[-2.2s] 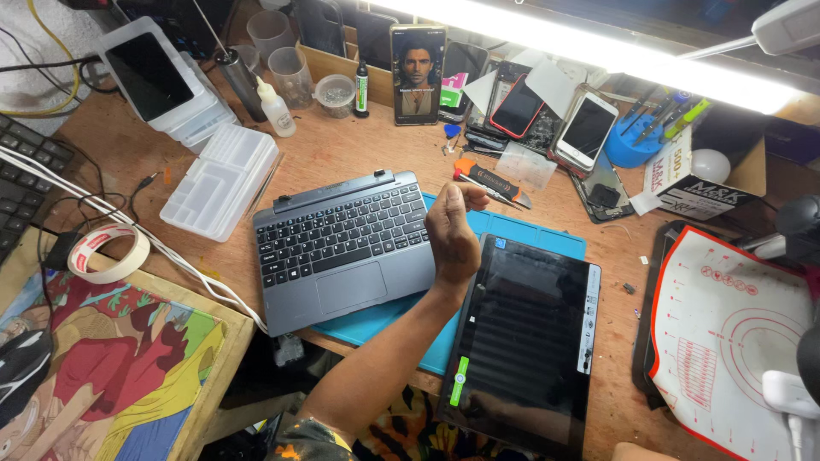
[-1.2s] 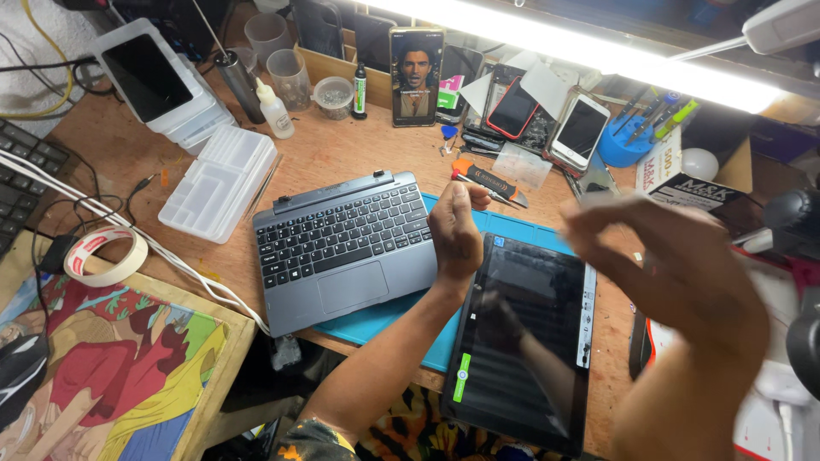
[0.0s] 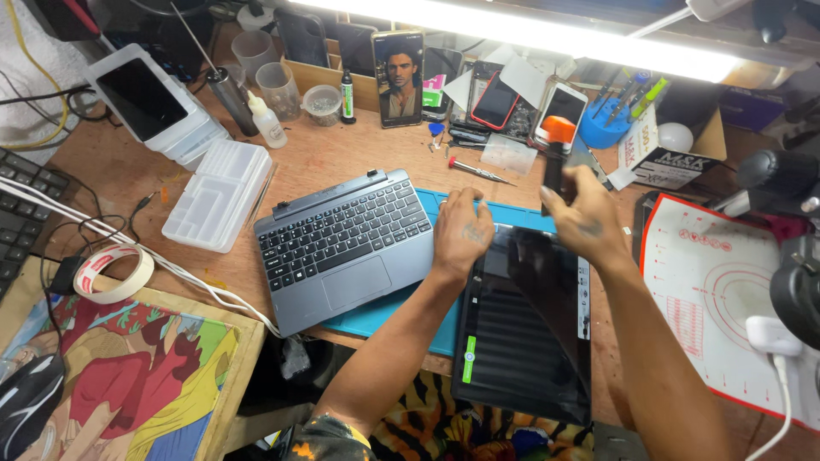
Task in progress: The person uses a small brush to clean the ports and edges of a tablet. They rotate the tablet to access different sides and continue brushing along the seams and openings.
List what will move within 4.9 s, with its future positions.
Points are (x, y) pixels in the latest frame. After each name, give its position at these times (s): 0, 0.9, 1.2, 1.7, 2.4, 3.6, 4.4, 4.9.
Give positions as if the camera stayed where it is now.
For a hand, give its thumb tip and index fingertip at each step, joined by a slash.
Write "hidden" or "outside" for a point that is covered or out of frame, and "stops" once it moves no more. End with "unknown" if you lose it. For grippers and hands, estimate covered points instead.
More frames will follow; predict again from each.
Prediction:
black-screened gray tablet: (528, 323) (532, 318) (531, 322) (534, 312) (518, 298) (564, 309) (546, 324) (533, 324)
orange and black utility knife: (555, 161) (640, 359) (639, 370) (645, 379) (612, 376) (674, 348) (643, 310) (636, 327)
left hand: (482, 204)/(479, 196) (475, 340)/(459, 310) (467, 342)/(453, 309) (475, 361)/(459, 317) (448, 319)/(445, 295) (499, 356)/(517, 323) (501, 363)/(518, 330) (522, 368)/(517, 330)
right hand: (546, 194)/(556, 186) (605, 368)/(606, 355) (605, 373)/(603, 359) (621, 376)/(612, 364) (591, 374)/(585, 362) (606, 355)/(618, 325) (584, 354)/(589, 319) (562, 355)/(568, 325)

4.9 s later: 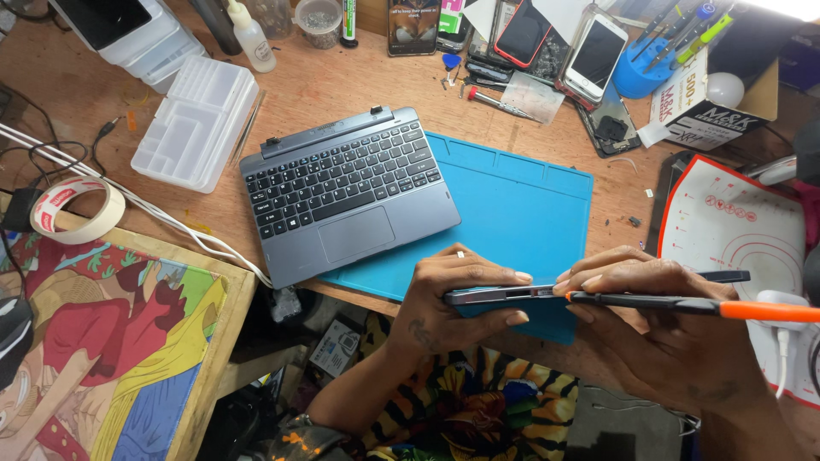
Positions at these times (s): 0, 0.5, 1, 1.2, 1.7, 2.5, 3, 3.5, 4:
black-screened gray tablet: (553, 291) (558, 286) (560, 280) (559, 278) (609, 279) (597, 284) (595, 283) (595, 271) (599, 280)
orange and black utility knife: (685, 305) (667, 362) (668, 365) (689, 311) (789, 294) (763, 281) (758, 281) (696, 379) (761, 317)
left hand: (524, 325)/(523, 284) (528, 320)/(524, 279) (527, 314)/(524, 275) (524, 305)/(523, 274) (523, 306)/(524, 279) (519, 309)/(522, 282) (519, 308)/(521, 283) (520, 302)/(518, 274) (522, 310)/(522, 281)
right hand: (575, 318)/(590, 288) (559, 331)/(588, 299) (565, 326)/(598, 299) (575, 307)/(602, 280) (677, 303)/(707, 271) (654, 302)/(675, 274) (652, 303)/(668, 272) (618, 319)/(661, 312) (643, 302)/(676, 282)

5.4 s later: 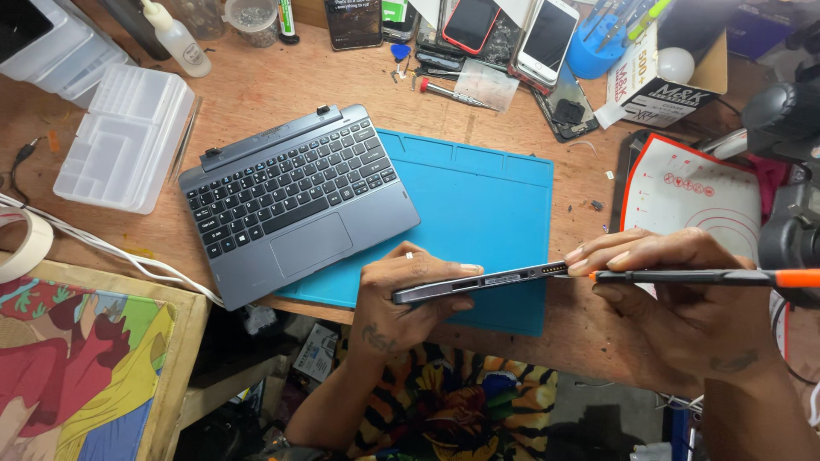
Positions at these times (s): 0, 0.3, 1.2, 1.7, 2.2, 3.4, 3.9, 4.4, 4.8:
black-screened gray tablet: (546, 270) (545, 270) (541, 278) (539, 270) (538, 265) (535, 268) (527, 275) (534, 268) (537, 265)
orange and black utility knife: (707, 277) (691, 276) (634, 194) (678, 259) (636, 365) (672, 268) (632, 210) (647, 334) (612, 377)
right hand: (607, 290)/(623, 262) (601, 295)/(609, 265) (589, 262)/(588, 232) (585, 291)/(594, 263) (563, 309)/(592, 291) (561, 287)/(582, 258) (558, 275)/(564, 245) (549, 299)/(577, 275) (547, 333)/(567, 306)

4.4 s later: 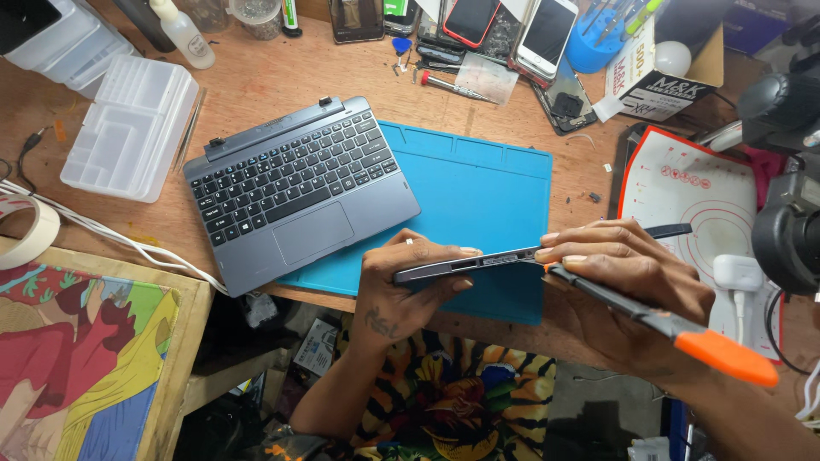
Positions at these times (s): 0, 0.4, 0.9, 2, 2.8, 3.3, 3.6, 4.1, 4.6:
black-screened gray tablet: (534, 255) (537, 252) (537, 252) (519, 263) (521, 259) (541, 267) (547, 266) (543, 262) (541, 253)
orange and black utility knife: (644, 316) (610, 359) (633, 343) (621, 212) (602, 362) (673, 315) (692, 295) (688, 270) (638, 354)
left hand: (475, 286)/(473, 258) (476, 284)/(472, 255) (475, 288)/(472, 258) (475, 293)/(473, 261) (476, 290)/(473, 263) (479, 306)/(479, 270) (478, 306)/(477, 270) (476, 297)/(475, 268) (471, 290)/(469, 261)
right hand: (549, 284)/(576, 259) (547, 318)/(566, 290) (544, 296)/(576, 278) (543, 271)/(549, 246) (533, 320)/(551, 292) (578, 285)/(602, 263) (612, 292)/(616, 262) (597, 285)/(597, 257) (576, 301)/(587, 286)

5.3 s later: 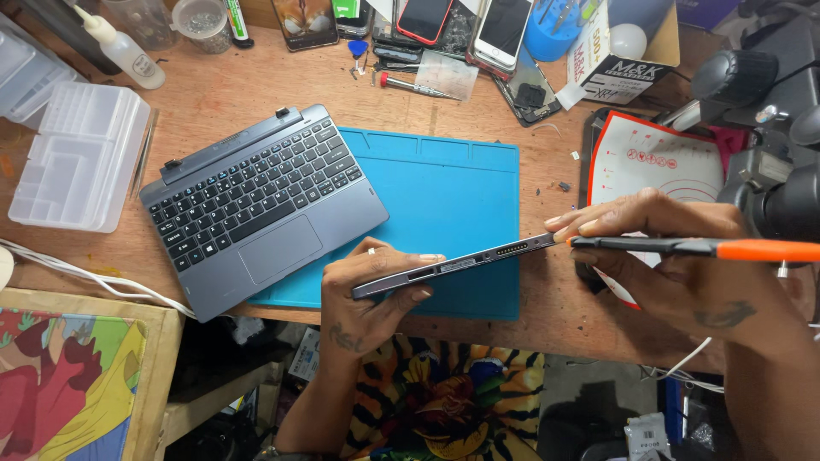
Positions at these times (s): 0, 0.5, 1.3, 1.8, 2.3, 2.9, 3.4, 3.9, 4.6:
black-screened gray tablet: (505, 252) (497, 246) (493, 248) (490, 247) (481, 247) (483, 251) (483, 242) stops
orange and black utility knife: (679, 246) (627, 338) (687, 300) (688, 301) (729, 236) (759, 255) (740, 261) (680, 312) (735, 276)
left hand: (431, 292)/(430, 266) (425, 287)/(424, 259) (423, 287)/(422, 258) (418, 284)/(417, 256) (413, 286)/(413, 255) (413, 289)/(415, 257) (413, 282)/(409, 248) stops
right hand: (590, 265)/(588, 239) (580, 289)/(579, 271) (600, 278)/(609, 249) (602, 277)/(613, 253) (639, 243)/(635, 222) (654, 251)/(662, 226) (645, 242)/(650, 222) (614, 268)/(640, 244) (639, 243)/(658, 223)

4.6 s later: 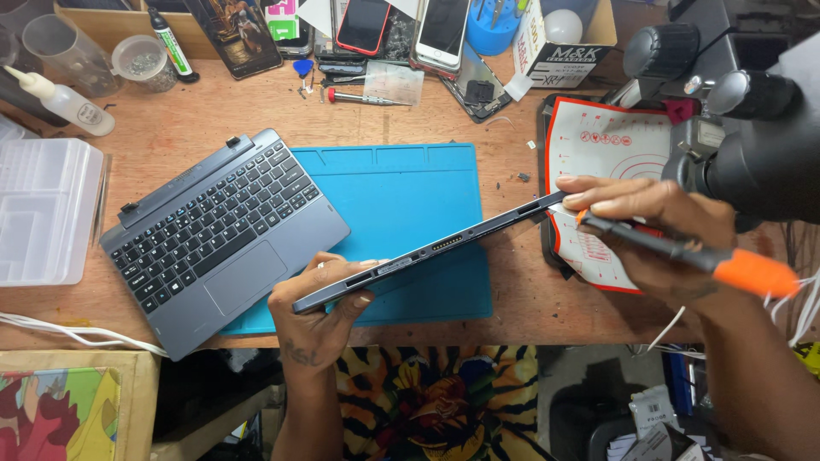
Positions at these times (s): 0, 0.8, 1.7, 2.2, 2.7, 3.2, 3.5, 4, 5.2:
black-screened gray tablet: (433, 250) (433, 254) (427, 253) (423, 244) (402, 251) (394, 251) (391, 250) (386, 248) (413, 259)
orange and black utility knife: (676, 250) (704, 167) (692, 168) (631, 271) (680, 189) (651, 197) (608, 274) (573, 286) (642, 262)
left hand: (375, 294)/(367, 263) (368, 303)/(366, 270) (362, 296)/(356, 265) (358, 284)/(352, 253) (333, 286)/(328, 258) (321, 287)/(318, 262) (319, 287)/(320, 260) (314, 285)/(314, 263) (462, 291)/(425, 240)
right hand: (585, 230)/(599, 208) (617, 205)/(615, 190) (603, 207)/(603, 187) (565, 234)/(583, 216) (584, 212)/(597, 196) (569, 213)/(581, 198) (553, 225)/(569, 224) (535, 233)/(552, 232) (570, 242)/(592, 226)

